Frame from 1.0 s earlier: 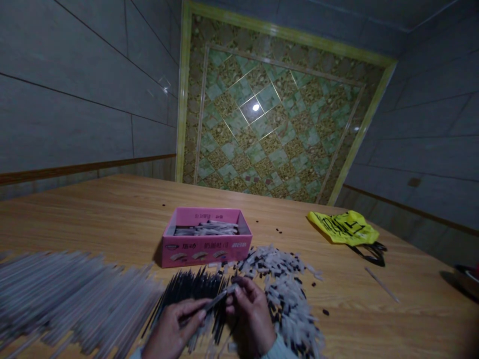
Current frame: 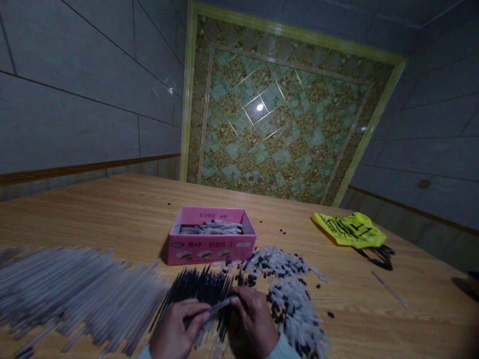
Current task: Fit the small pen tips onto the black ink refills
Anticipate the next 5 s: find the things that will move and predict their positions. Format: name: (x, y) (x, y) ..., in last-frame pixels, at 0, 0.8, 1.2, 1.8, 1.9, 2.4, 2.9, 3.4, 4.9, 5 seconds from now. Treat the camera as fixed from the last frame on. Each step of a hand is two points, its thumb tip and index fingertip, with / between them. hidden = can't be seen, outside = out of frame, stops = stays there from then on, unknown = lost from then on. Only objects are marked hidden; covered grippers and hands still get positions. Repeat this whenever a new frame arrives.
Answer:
translucent pen barrel: (213, 309) (245, 243) (230, 230) hidden hidden hidden hidden hidden hidden hidden
translucent pen barrel: hidden hidden hidden hidden hidden (177, 284) (177, 286) (203, 298) (198, 287) (196, 288)
black ink refill: hidden hidden hidden hidden hidden (238, 301) (221, 292) (220, 305) hidden hidden
left hand: (209, 310)/(214, 311) (160, 291)/(162, 279) (158, 294)/(161, 282) (168, 286)/(171, 283) (174, 284)/(176, 281) (179, 278)/(175, 279) (176, 287)/(176, 283) (199, 294)/(195, 288) (194, 287)/(191, 280) (193, 287)/(190, 281)
right hand: (232, 298)/(227, 300) (258, 249)/(257, 246) (244, 230)/(246, 224) (233, 321)/(221, 320) (230, 325)/(219, 325) (237, 305)/(230, 299) (244, 297)/(241, 293) (232, 305)/(230, 295) (232, 297)/(232, 283) (227, 303)/(228, 288)

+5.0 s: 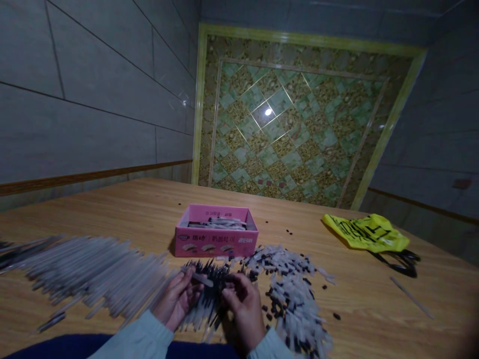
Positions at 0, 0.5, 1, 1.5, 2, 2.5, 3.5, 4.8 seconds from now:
small black pen tip: (228, 285) (227, 285) (226, 285) (221, 289) (223, 290) (224, 291) (222, 296) hidden
left hand: (196, 275)/(193, 269) (193, 280)/(187, 274) (199, 276)/(188, 276) (199, 272)/(190, 276) (200, 272)/(191, 276) (200, 273)/(193, 276) (202, 276)/(193, 276) (205, 283)/(206, 277)
right hand: (226, 291)/(227, 278) (223, 295)/(221, 283) (228, 288)/(228, 286) (222, 294)/(222, 294) (225, 294)/(224, 293) (228, 286)/(226, 307) (227, 287)/(223, 314) (240, 269)/(238, 265)

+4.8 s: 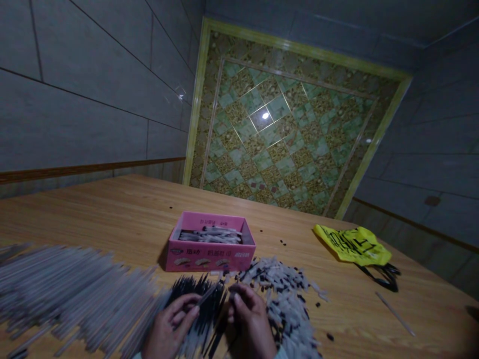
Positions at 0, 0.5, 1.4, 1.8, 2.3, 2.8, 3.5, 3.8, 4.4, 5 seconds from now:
translucent pen barrel: (201, 301) (207, 314) (206, 322) (206, 322) (235, 243) hidden hidden hidden hidden hidden
translucent pen barrel: hidden hidden hidden hidden hidden hidden (174, 292) (191, 301) (185, 282) (192, 287)
black ink refill: hidden hidden hidden hidden hidden hidden hidden hidden (222, 328) (230, 284)
translucent pen cap: (233, 295) (235, 301) (226, 312) (226, 314) hidden hidden hidden hidden hidden hidden
left hand: (200, 309)/(201, 301) (205, 321)/(210, 312) (204, 324)/(207, 326) (202, 325)/(207, 327) (155, 299)/(155, 302) (157, 307)/(155, 310) (181, 289)/(180, 289) (195, 299)/(192, 295) (192, 280)/(189, 278) (192, 291)/(190, 285)
right hand: (238, 293)/(235, 286) (241, 294)/(237, 301) (226, 311)/(228, 316) (224, 310)/(228, 321) (250, 250)/(251, 248) (248, 258)/(251, 251) (241, 319)/(234, 317) (242, 341)/(229, 342) (227, 321)/(224, 321) (250, 282)/(249, 280)

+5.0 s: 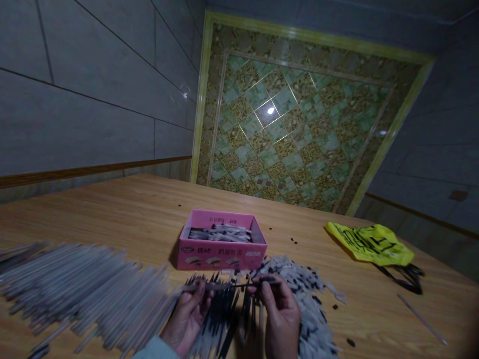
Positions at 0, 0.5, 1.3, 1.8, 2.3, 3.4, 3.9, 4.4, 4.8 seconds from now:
black ink refill: (244, 285) (241, 287) (220, 292) hidden hidden hidden hidden hidden hidden
left hand: (205, 291)/(201, 285) (206, 291)/(203, 285) (209, 292)/(205, 286) (204, 290)/(202, 284) (208, 290)/(203, 284) (207, 293)/(204, 285) (209, 291)/(204, 284) (212, 290)/(209, 286) (216, 292)/(212, 290)
right hand: (265, 284)/(263, 281) (260, 290)/(257, 288) (238, 308)/(235, 294) (243, 353)/outside (244, 285)/(242, 282) (271, 306)/(266, 300) (265, 298)/(259, 291) (234, 298)/(231, 297) (234, 303)/(236, 294)

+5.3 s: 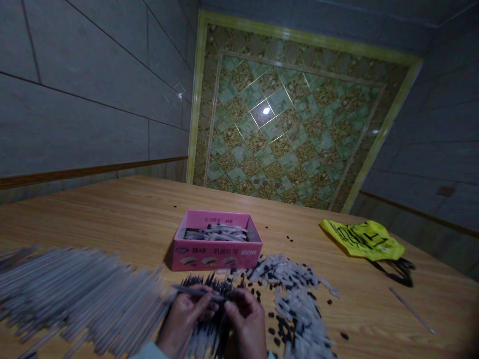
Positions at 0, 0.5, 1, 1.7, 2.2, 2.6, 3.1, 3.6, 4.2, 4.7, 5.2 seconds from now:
translucent pen barrel: (198, 293) (198, 295) (200, 295) (201, 296) (200, 294) (200, 295) (201, 295) (198, 291) (198, 287) (198, 284) (201, 283)
right hand: (227, 304)/(230, 296) (226, 303)/(226, 300) (230, 299)/(226, 317) (231, 301)/(225, 320) (228, 304)/(224, 316) (229, 302)/(225, 316) (230, 301)/(226, 321) (248, 285)/(244, 295) (265, 299)/(262, 298) (277, 294)/(272, 290) (262, 300)/(254, 301)

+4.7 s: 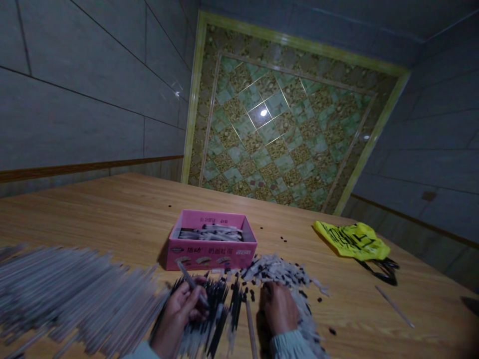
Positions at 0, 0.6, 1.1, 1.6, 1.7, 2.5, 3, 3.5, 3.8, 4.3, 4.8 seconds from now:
translucent pen barrel: (192, 283) (195, 282) (196, 283) (196, 281) (197, 282) (201, 278) (212, 296) (215, 300) (215, 299) (213, 303) (214, 305)
translucent pen cap: hidden hidden hidden hidden hidden (247, 296) (246, 285) (238, 292) (237, 292) (234, 298) (234, 300)
left hand: (201, 288)/(204, 282) (202, 288)/(206, 282) (201, 288)/(206, 283) (200, 289)/(205, 283) (200, 289)/(205, 283) (200, 292)/(207, 285) (208, 300)/(213, 294) (210, 304)/(215, 300) (210, 300)/(214, 303) (210, 304)/(214, 304) (210, 310)/(215, 308)
right hand: (270, 292)/(265, 289) (255, 298)/(248, 300) (272, 292)/(277, 281) (262, 283)/(258, 275) (266, 284)/(265, 274) (255, 296)/(251, 289) (252, 284)/(250, 280) (243, 288)/(242, 288) (238, 292)/(236, 287) (237, 296)/(232, 301) (238, 292)/(246, 310)

